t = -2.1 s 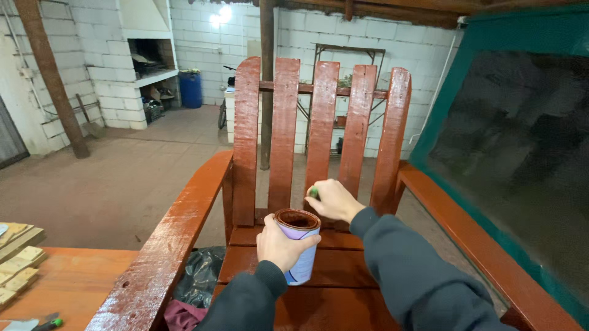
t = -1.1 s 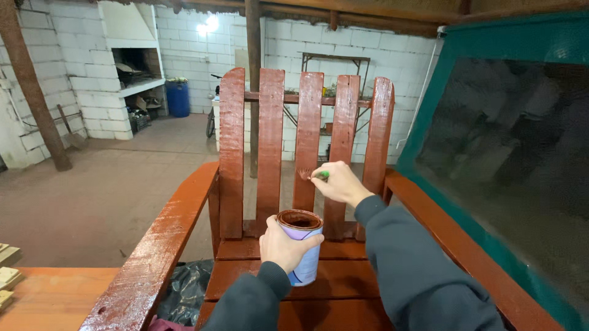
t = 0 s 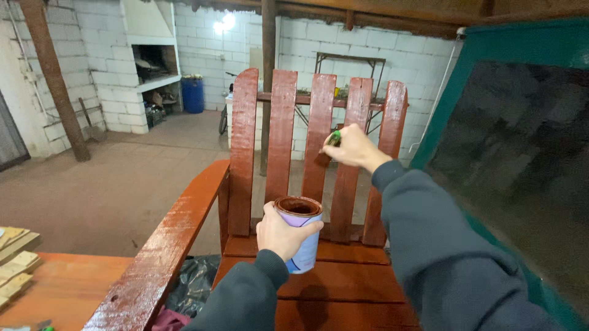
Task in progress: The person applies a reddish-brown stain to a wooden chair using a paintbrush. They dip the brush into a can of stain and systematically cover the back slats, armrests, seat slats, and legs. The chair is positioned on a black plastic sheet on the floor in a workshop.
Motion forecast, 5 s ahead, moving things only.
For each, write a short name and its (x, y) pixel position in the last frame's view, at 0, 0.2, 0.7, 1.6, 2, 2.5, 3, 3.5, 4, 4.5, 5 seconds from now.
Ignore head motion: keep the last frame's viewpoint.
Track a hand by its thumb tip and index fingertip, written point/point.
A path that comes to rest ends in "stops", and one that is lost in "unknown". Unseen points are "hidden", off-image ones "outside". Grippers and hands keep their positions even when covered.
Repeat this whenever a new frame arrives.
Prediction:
lavender can of wood stain: (298, 233) (301, 232) (299, 235) (297, 234) (305, 232) (303, 234) (304, 226) (305, 229) (289, 248) (256, 281) (249, 289)
green-handled paintbrush: (329, 145) (348, 96) (335, 134) (322, 150) (331, 84) (322, 143) (350, 99) (336, 124) (311, 200) (256, 185) (241, 125)
left hand: (327, 226)/(286, 209) (326, 223)/(285, 206) (327, 228)/(286, 212) (319, 225)/(280, 207) (324, 222)/(282, 205) (329, 228)/(291, 211) (326, 218)/(289, 202) (327, 222)/(290, 206) (315, 237)/(275, 221) (279, 269)/(236, 256) (272, 280)/(227, 265)
right hand: (328, 145)/(328, 146) (343, 104)/(340, 106) (338, 131)/(337, 135) (315, 149)/(315, 153) (326, 91)/(326, 95) (319, 144)/(325, 148) (348, 100)/(348, 95) (334, 125)/(332, 119) (306, 207)/(321, 207) (253, 188)/(252, 187) (238, 128)/(237, 122)

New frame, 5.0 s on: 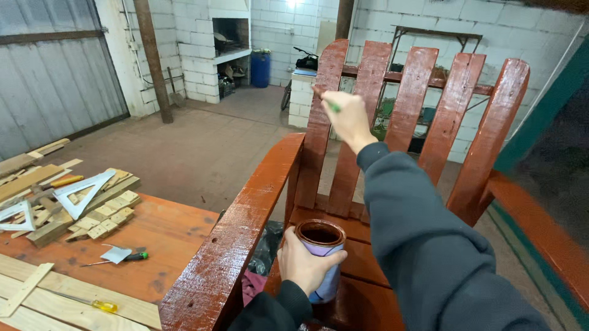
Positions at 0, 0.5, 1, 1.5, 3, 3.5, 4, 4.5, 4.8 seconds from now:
lavender can of wood stain: (320, 258) (314, 257) (323, 250) (327, 257) hidden (317, 232) (357, 221) (420, 205) (436, 173)
green-handled paintbrush: (327, 99) (315, 163) (334, 87) (317, 133) (321, 102) (336, 65) (355, 80) (567, 53) (528, 73)
right hand: (324, 102)/(323, 96) (309, 162)/(308, 165) (329, 94)/(327, 87) (311, 135)/(313, 143) (327, 109)/(324, 107) (337, 81)/(328, 82) (352, 80)/(351, 75) (557, 61)/(556, 48) (523, 84)/(522, 67)

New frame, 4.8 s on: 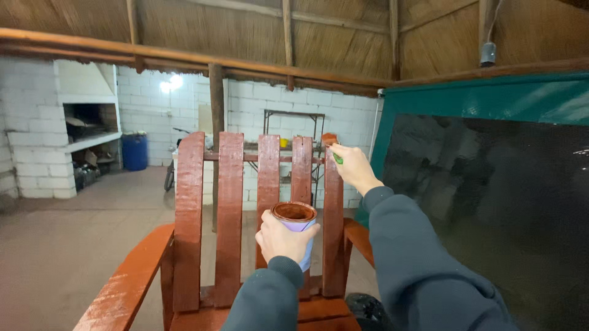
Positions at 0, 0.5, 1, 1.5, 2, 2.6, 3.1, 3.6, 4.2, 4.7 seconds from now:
lavender can of wood stain: (294, 234) (294, 249) (283, 275) (291, 294) (317, 304) (362, 295) (368, 284) (361, 263) (368, 256) (366, 263)
green-handled paintbrush: (333, 149) (330, 187) (365, 114) (459, 159) (494, 203) (395, 176) (386, 215) (382, 154) (385, 169) (388, 200)
left hand: (318, 226)/(273, 216) (318, 240)/(273, 229) (310, 266)/(263, 258) (322, 284)/(267, 264) (345, 293)/(299, 275) (387, 279)/(334, 266) (386, 271)/(345, 260) (379, 251)/(338, 243) (385, 243)/(349, 234) (383, 251)/(346, 242)
right hand: (333, 157)/(329, 146) (328, 184)/(327, 189) (357, 112)/(356, 108) (462, 160)/(457, 153) (504, 211)/(497, 204) (396, 184)/(391, 176) (386, 213)/(377, 211) (384, 162)/(379, 155) (384, 173)/(388, 178) (389, 194)/(387, 204)

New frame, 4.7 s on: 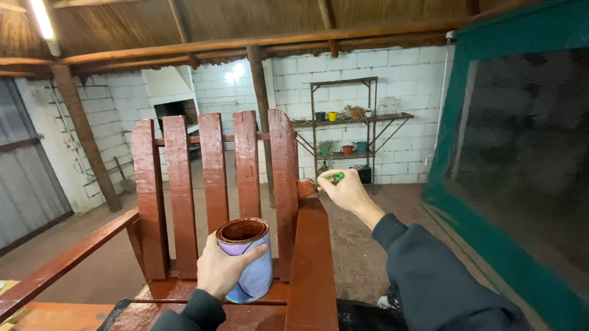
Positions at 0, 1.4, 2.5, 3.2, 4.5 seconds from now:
lavender can of wood stain: (245, 259) (232, 269) (228, 270) (236, 267) (228, 282)
green-handled paintbrush: (319, 182) (269, 197) (271, 125) (293, 157) (271, 186)
left hand: (264, 247)/(236, 233) (247, 255)/(218, 245) (243, 257)/(215, 246) (252, 256)/(224, 245) (247, 269)/(217, 255)
right hand: (320, 175)/(319, 188) (273, 192)/(269, 197) (284, 144)/(277, 145) (299, 160)/(289, 155) (282, 187)/(276, 186)

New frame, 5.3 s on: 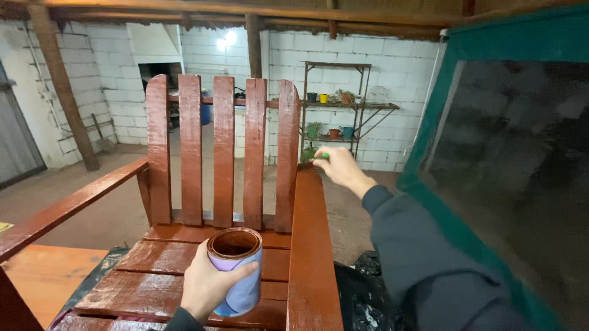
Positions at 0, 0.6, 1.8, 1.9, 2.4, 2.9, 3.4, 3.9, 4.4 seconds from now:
lavender can of wood stain: (236, 270) (237, 265) (224, 280) (220, 285) (217, 286) (215, 305) (210, 313) (222, 300) (247, 292)
green-handled paintbrush: (316, 159) (317, 213) (321, 208) (327, 195) (359, 319) (380, 271) outside (380, 321) (348, 209)
left hand: (255, 263)/(223, 241) (256, 262)/(230, 239) (243, 283)/(218, 249) (237, 289)/(212, 255) (234, 300)/(213, 260) (227, 318)/(211, 268) (221, 330)/(208, 273) (235, 313)/(217, 266) (268, 297)/(233, 264)
right hand: (313, 163)/(314, 160) (316, 179)/(319, 196) (324, 187)/(325, 198) (329, 186)/(329, 195) (348, 317)/(334, 316) (388, 255)/(390, 264) (313, 320)/(327, 324) (373, 296)/(376, 308) (346, 190)/(352, 199)

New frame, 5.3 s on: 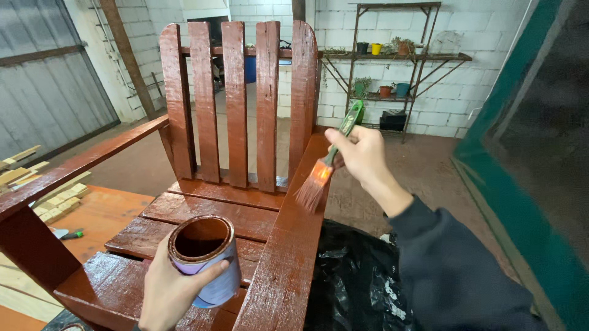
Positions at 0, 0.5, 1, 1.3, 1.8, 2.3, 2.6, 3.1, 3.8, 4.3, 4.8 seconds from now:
lavender can of wood stain: (206, 259) (202, 259) outside outside outside outside outside outside (50, 294) (51, 302) (51, 302)
green-handled paintbrush: (329, 158) (334, 147) outside outside outside outside outside outside outside outside outside
left hand: (224, 262)/(193, 230) (222, 265)/(186, 229) outside outside outside outside outside outside (41, 318)/(57, 279) (40, 329)/(42, 289) outside
right hand: (329, 134)/(335, 146) (333, 146)/(332, 147) unknown

